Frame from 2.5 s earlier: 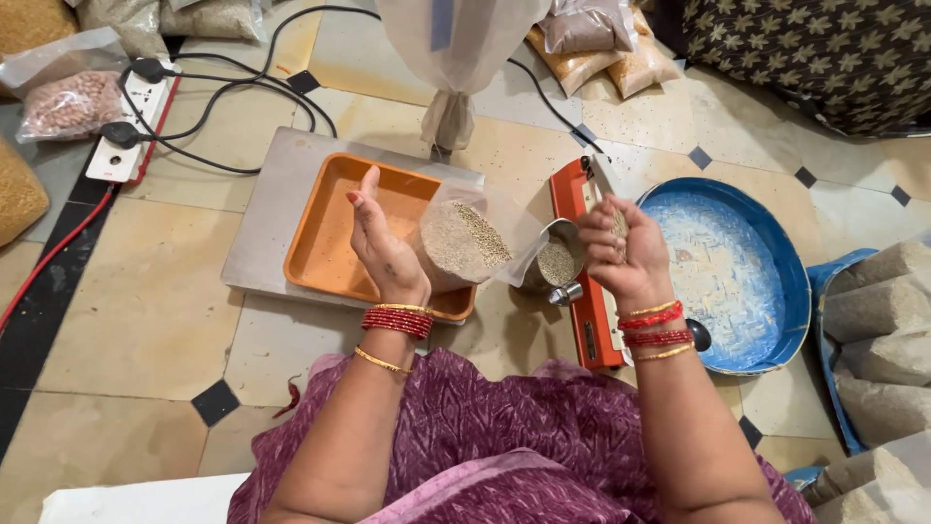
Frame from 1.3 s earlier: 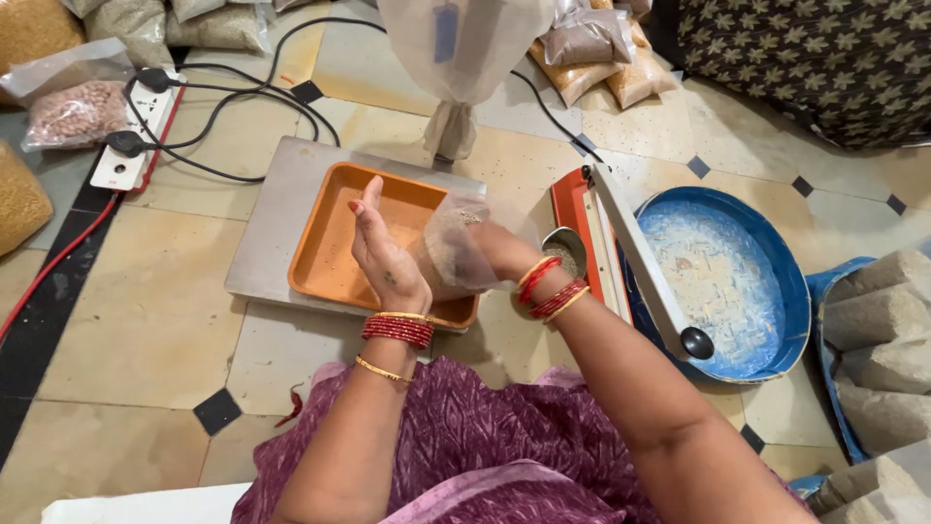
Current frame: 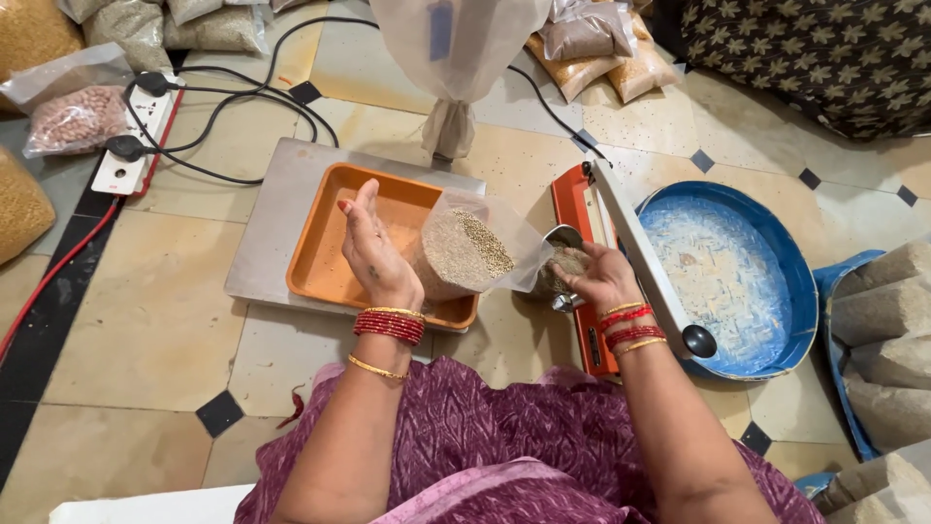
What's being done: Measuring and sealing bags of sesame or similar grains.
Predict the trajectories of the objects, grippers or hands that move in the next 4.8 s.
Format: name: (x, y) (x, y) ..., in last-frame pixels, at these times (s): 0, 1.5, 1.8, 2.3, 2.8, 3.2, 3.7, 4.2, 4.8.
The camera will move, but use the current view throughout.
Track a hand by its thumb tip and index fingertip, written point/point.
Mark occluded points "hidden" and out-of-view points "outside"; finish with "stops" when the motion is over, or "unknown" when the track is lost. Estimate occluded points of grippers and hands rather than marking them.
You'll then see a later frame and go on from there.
clear plastic bag of grain: (465, 252) (465, 252) (465, 252) (465, 252) (465, 252) (465, 252) (465, 252) (468, 233) (533, 253)
steel measuring mug: (556, 266) (683, 340) outside outside outside (841, 319) (782, 322) (795, 311) (795, 311)
left hand: (344, 207)/(369, 180) (337, 202)/(366, 179) (342, 199)/(364, 183) (312, 202)/(339, 190) (319, 206)/(344, 186) (316, 212)/(352, 199) (469, 232)/(450, 193) (494, 285)/(473, 270) (557, 246)/(527, 247)
right hand: (590, 246)/(575, 244) (714, 370)/(704, 365) outside unknown

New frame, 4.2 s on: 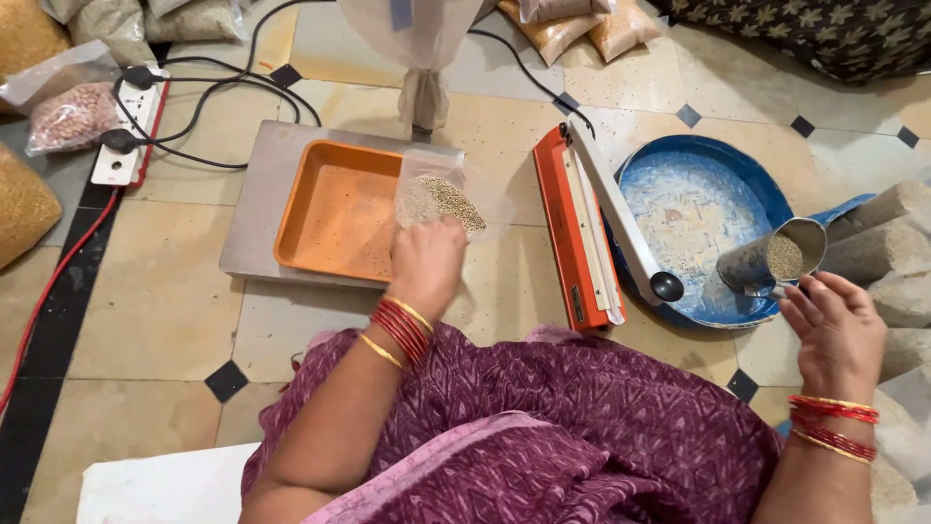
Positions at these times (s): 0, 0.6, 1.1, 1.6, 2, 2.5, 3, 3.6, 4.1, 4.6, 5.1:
clear plastic bag of grain: (436, 204) (488, 218) (531, 313) (530, 309) (523, 329) (523, 304) (537, 272) (540, 258) stops
left hand: (464, 253)/(442, 240) (502, 207)/(473, 210) (498, 275)/(480, 280) (499, 281)/(505, 274) (480, 286)/(479, 295) (507, 272)/(502, 261) (528, 338)/(528, 322) (527, 331)/(528, 300) (529, 328)/(529, 301) (538, 307)/(525, 290) (536, 307)/(524, 287)
right hand: (818, 283)/(820, 274) (655, 285)/(683, 219) (601, 319)/(614, 321) (573, 307)/(572, 292) (576, 321)/(573, 324) (539, 299)/(553, 296) (581, 257)/(586, 267) (687, 223)/(660, 236) (628, 257)/(636, 260) stops

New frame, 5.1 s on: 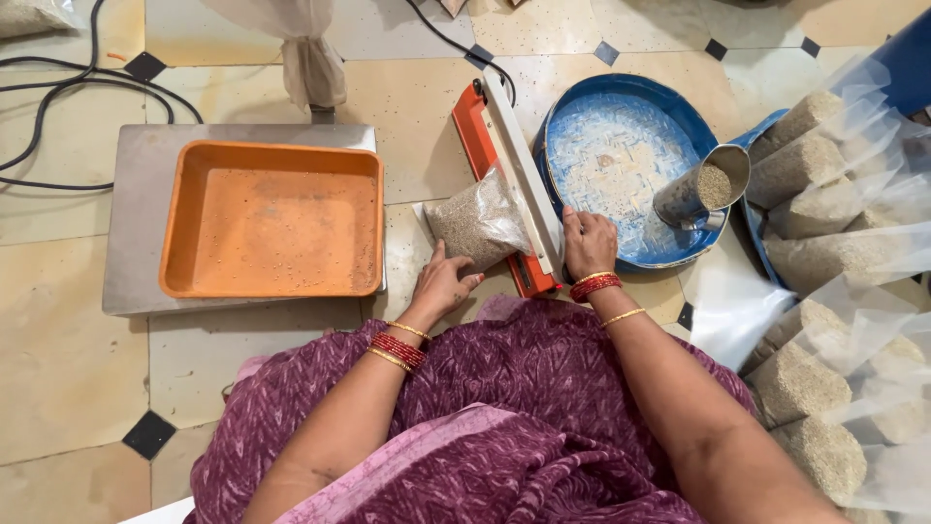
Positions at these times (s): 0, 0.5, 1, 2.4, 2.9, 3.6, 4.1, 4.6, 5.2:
translucent plastic bag: (735, 313) (735, 313) (735, 313) (735, 313) (721, 306) (524, 338) (435, 308) (425, 291) (472, 352)
left hand: (484, 280)/(470, 261) (486, 280)/(472, 262) (477, 264)/(469, 254) (106, 32)/outside (430, 265)/(435, 249) (477, 331)/(470, 281) (357, 276)/(366, 271) (357, 276)/(367, 282) (446, 294)/(440, 308)
right hand: (569, 208)/(574, 218) (558, 230)/(561, 232) (498, 251)/(496, 271) (721, 234)/(723, 233) (665, 322)/(694, 290) (557, 270)/(539, 246) (562, 180)/(566, 164) (577, 168)/(577, 165) (535, 265)/(530, 253)

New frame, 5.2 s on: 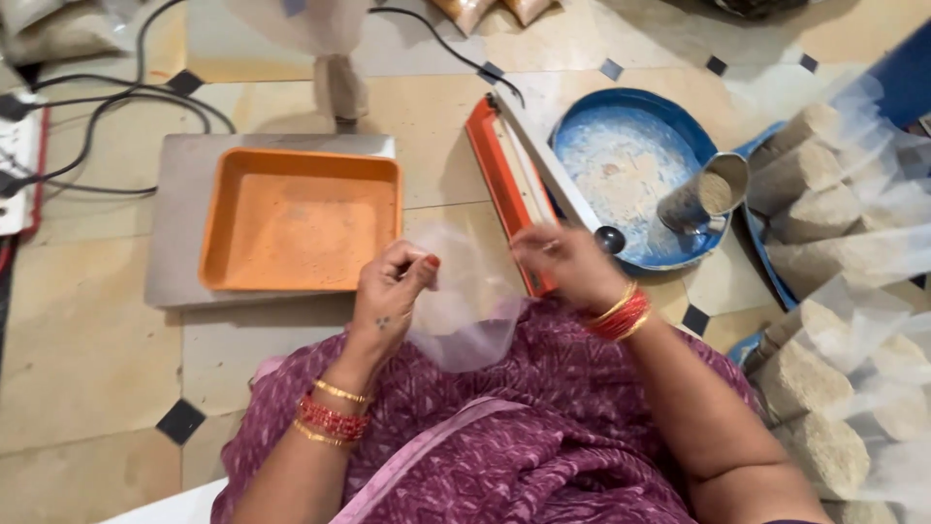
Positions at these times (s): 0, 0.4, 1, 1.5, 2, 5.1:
steel measuring mug: (703, 195) (695, 192) (728, 136) (562, 321) (574, 261) (658, 206)
translucent plastic bag: (463, 298) (434, 300) (456, 231) (439, 250) (453, 299) hidden
left hand: (441, 266)/(436, 281) (468, 270)/(457, 264) (449, 284)/(472, 239) (473, 286)/(484, 271) (537, 314)/(497, 240) unknown
right hand: (526, 247)/(522, 237) (678, 217)/(712, 220) (765, 152)/(779, 164) (589, 293)/(596, 294) (503, 290)/(540, 296) outside

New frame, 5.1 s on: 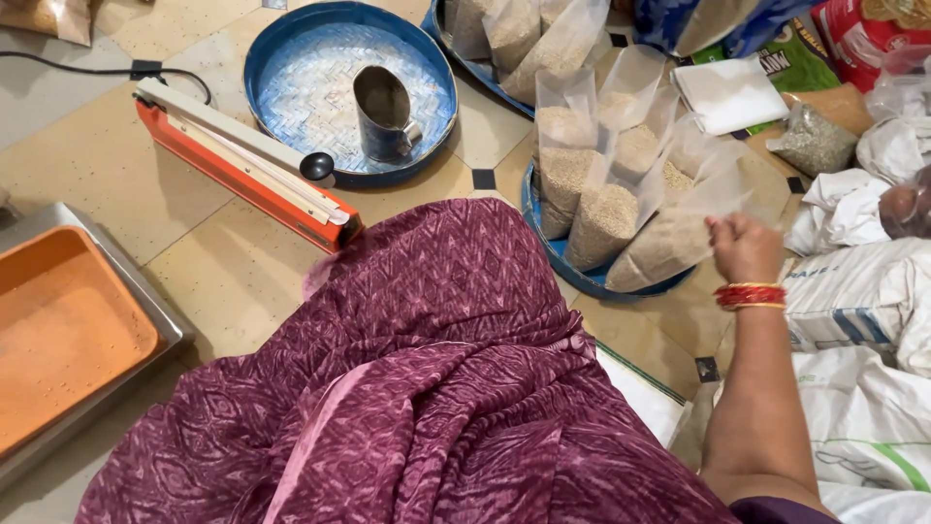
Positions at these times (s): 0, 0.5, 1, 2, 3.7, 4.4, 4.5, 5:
clear plastic bag of grain: (672, 237) (576, 209) (1, 303) (39, 321) (1, 289) (1, 289) (1, 289) (47, 305)
right hand: (710, 217)/(717, 232) (635, 127)/(640, 148) (49, 248)/(103, 249) (59, 250)/(45, 259) (420, 65)/(399, 65) (356, 137)/(368, 128) (335, 120)/(346, 106) (22, 259)/(18, 261)

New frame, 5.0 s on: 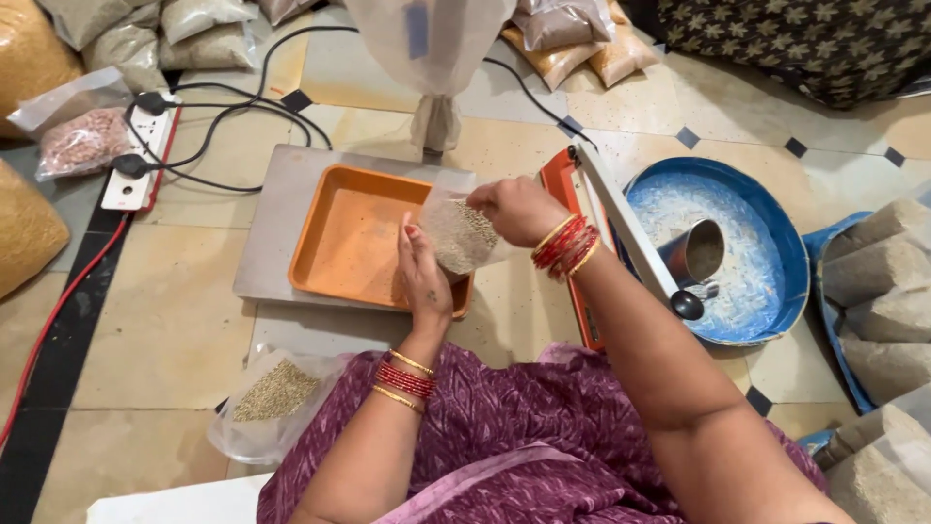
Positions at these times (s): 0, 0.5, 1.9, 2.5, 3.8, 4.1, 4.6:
clear plastic bag of grain: (460, 237) (471, 228) (463, 229) (465, 239) (465, 239) (457, 235) (501, 221)
left hand: (413, 232)/(405, 212) (415, 221)/(425, 200) (391, 221)/(402, 211) (379, 224)/(388, 212) (389, 220)/(381, 201) (516, 272)/(482, 233) (523, 213)/(492, 213)
right hand: (482, 207)/(472, 203) (725, 249)/(721, 244) (720, 242)/(713, 241) (743, 221)/(739, 222) (700, 285)/(687, 278) (709, 297)/(698, 289) (672, 291)/(671, 273)

